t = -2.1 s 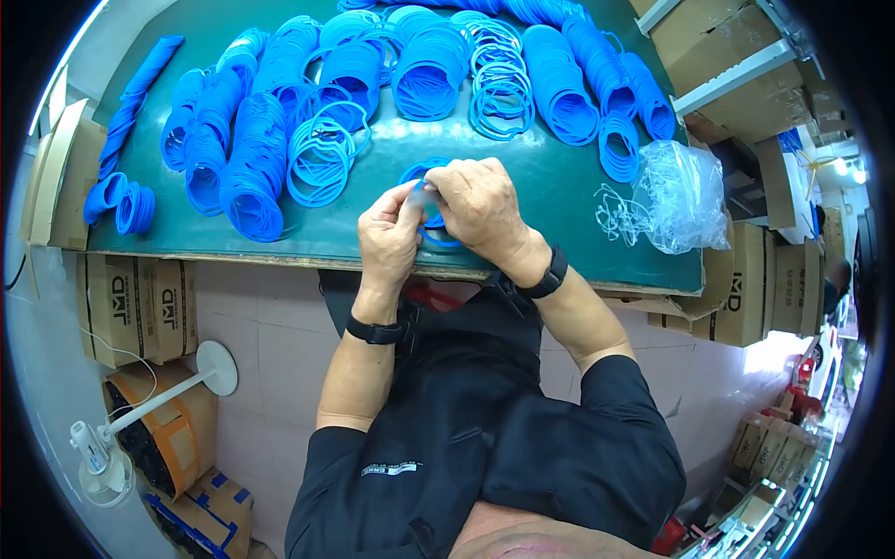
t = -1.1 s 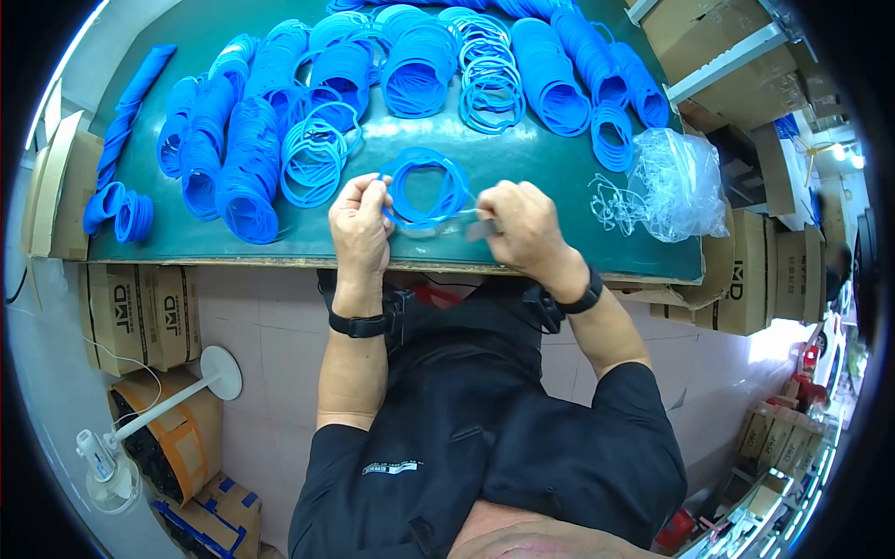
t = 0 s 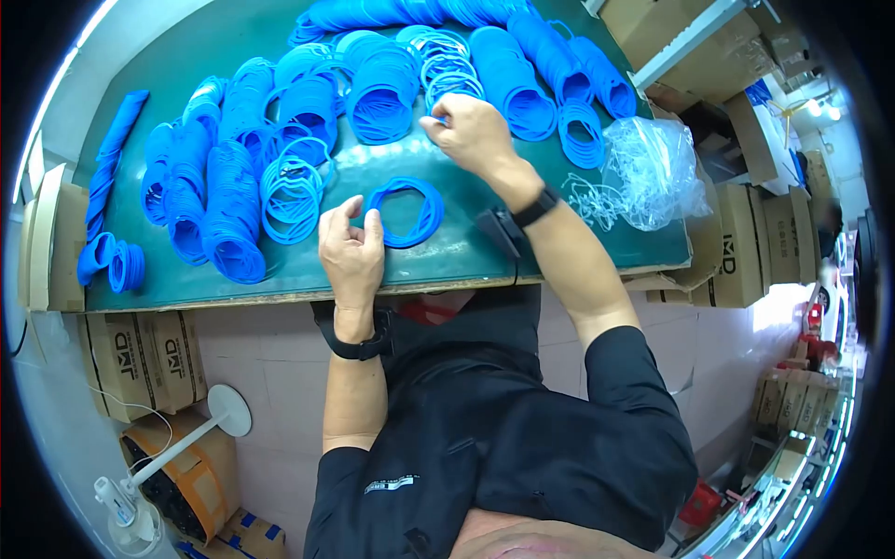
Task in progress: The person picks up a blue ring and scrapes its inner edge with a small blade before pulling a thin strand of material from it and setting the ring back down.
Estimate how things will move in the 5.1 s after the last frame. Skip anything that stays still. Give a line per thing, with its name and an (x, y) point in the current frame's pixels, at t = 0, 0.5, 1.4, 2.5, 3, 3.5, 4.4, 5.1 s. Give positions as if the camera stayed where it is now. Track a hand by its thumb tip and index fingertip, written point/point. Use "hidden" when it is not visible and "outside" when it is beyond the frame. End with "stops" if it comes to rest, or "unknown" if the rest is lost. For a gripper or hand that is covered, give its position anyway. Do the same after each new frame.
small metal blade: (439, 122) (414, 109) (419, 184) (378, 206) stops
blue ring: hidden (385, 129) (404, 236) (399, 233) (397, 237) stops
left hand: (374, 212)/(359, 198) (369, 212)/(361, 202) (377, 219)/(385, 214) (364, 214)/(376, 206) stops
right hand: (423, 125)/(438, 119) (411, 111)/(419, 109) (408, 209)/(413, 199) (392, 215)/(398, 216) stops

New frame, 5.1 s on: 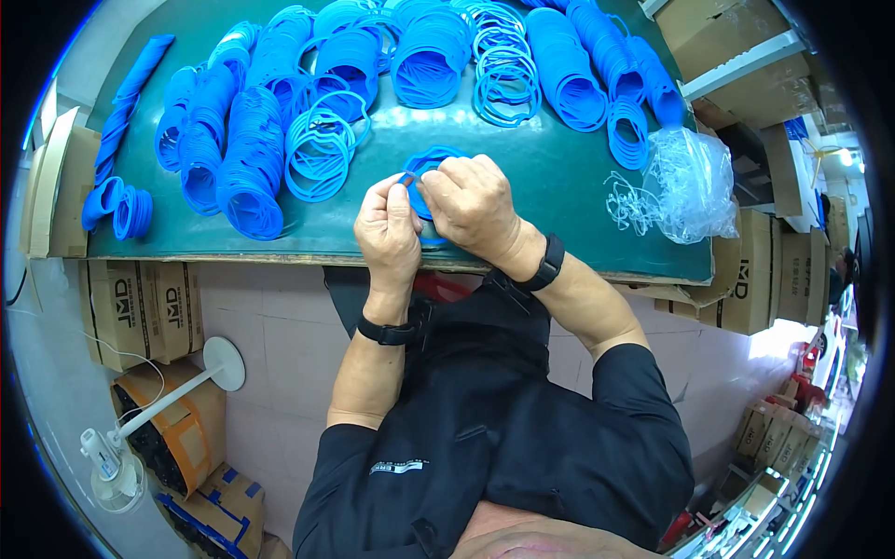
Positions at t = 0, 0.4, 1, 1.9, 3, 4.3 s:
small metal blade: (414, 179) (410, 181) (416, 178) (416, 177) (412, 179) (418, 201)

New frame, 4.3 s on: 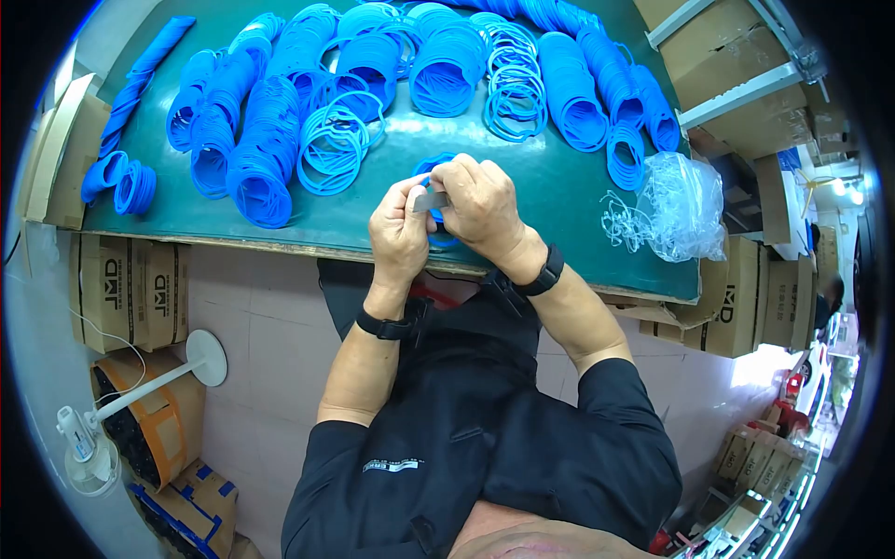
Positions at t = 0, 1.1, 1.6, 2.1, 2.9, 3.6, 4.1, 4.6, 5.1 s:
small metal blade: (429, 201) (493, 259) (579, 299) (659, 228) (627, 253) (641, 235) (519, 189) (488, 177) (497, 127)
blue ring: (442, 212) (424, 209) (427, 211) (426, 201) (436, 204) (436, 204) (436, 204) (449, 191) (454, 191)
thin translucent strand: hidden (469, 210) (509, 263) (638, 227) (619, 224) hidden hidden hidden hidden
left hand: (419, 188)/(432, 180) (382, 168)/(394, 176) (392, 172)/(399, 182) (392, 167)/(401, 172) (410, 168)/(404, 157) (412, 178)/(406, 165) (444, 250)/(439, 205) (446, 226)/(450, 213) (436, 200)/(433, 189)
right hand: (436, 190)/(441, 182) (497, 245)/(494, 240) (573, 289)/(579, 285) (662, 232)/(666, 224) (620, 250)/(633, 235) (635, 232)/(656, 216) (505, 197)/(510, 176) (479, 182)/(478, 164) (495, 132)/(508, 128)

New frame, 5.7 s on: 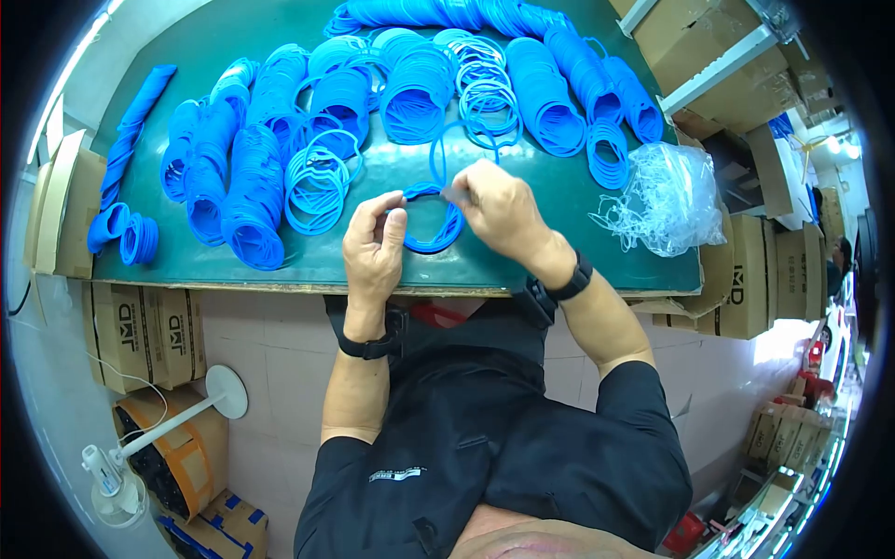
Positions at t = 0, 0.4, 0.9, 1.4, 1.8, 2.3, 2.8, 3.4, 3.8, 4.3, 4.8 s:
small metal blade: (454, 194) (473, 197) (446, 194) (449, 193) (450, 192) (419, 194) (397, 209) (395, 216) (394, 218) (393, 216) (396, 209)
blue ring: (464, 157) (416, 196) (423, 230) (426, 234) (428, 232) (421, 233) stops
left hand: (401, 212)/(398, 196) (388, 210)/(392, 203) (385, 210)/(397, 206) (391, 213)/(405, 213) (404, 219)/(413, 218) (390, 213)/(400, 210) stops
right hand: (456, 195)/(463, 189) (442, 213)/(459, 204) (432, 197)/(432, 199) (434, 202)/(440, 196) (436, 202)/(439, 197) (422, 202)/(424, 188) (411, 216)/(420, 220) (410, 222)/(419, 228) (409, 223)/(419, 228) (411, 222)/(418, 227) (413, 214)/(418, 216)

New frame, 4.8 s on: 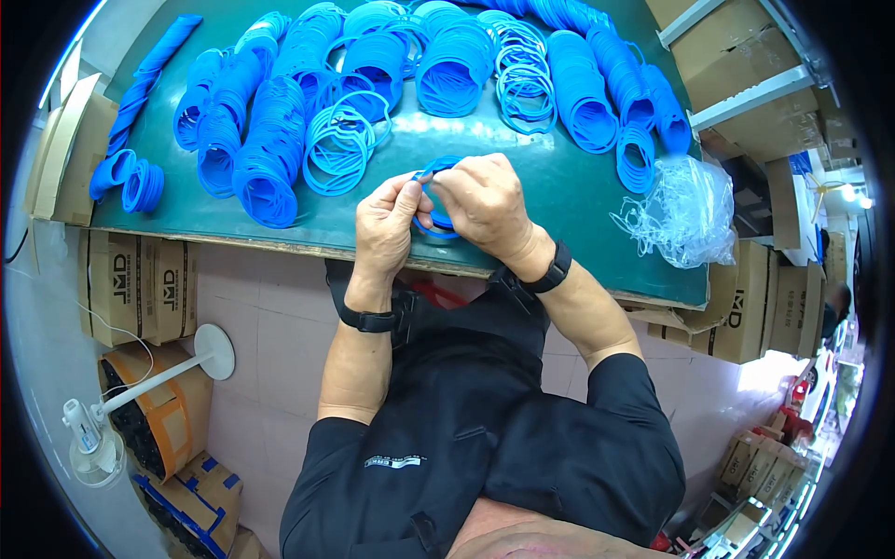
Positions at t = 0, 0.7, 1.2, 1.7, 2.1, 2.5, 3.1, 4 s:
small metal blade: (427, 177) (431, 203) (439, 204) (447, 231) (530, 273) (578, 276) (657, 243) (625, 213)
blue ring: (441, 204) (449, 205) (453, 212) (448, 221) (405, 190) (429, 192) (437, 204) (454, 188)
thin translucent strand: hidden hidden hidden (440, 206) (480, 226) (511, 238) (615, 249) hidden
left hand: (411, 184)/(428, 177) (419, 189)/(439, 176) (421, 188)/(442, 183) (422, 180)/(431, 191) (369, 164)/(379, 170) (390, 167)/(399, 174) (400, 172)/(407, 181) (433, 177)/(422, 160)
right hand: (444, 185)/(449, 188) (440, 195)/(446, 187) (444, 197)/(452, 188) (460, 211)/(462, 210) (521, 261)/(524, 255) (565, 257)/(573, 259) (645, 225)/(647, 228) (611, 211)/(615, 200)

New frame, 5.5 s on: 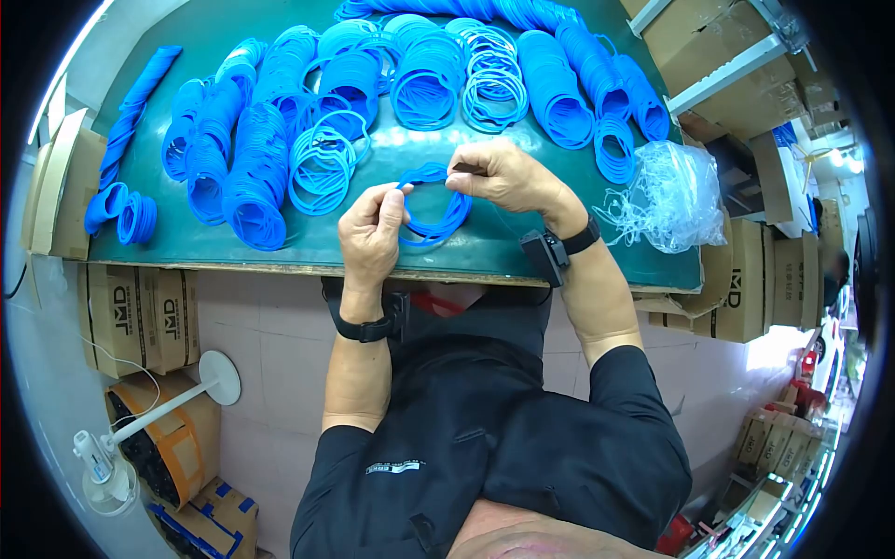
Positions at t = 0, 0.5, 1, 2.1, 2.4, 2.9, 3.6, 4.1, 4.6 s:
small metal blade: (466, 172) (455, 161) (409, 183) (405, 193) (404, 194) (400, 196) (401, 196) (402, 194) (397, 200)
blue ring: (431, 210) (429, 216) (421, 211) (423, 221) stops
right hand: (448, 186)/(454, 182) (441, 177)/(448, 159) (419, 189)/(428, 188) (422, 200)/(432, 207) (421, 204)/(429, 210) (418, 207)/(427, 213) stops

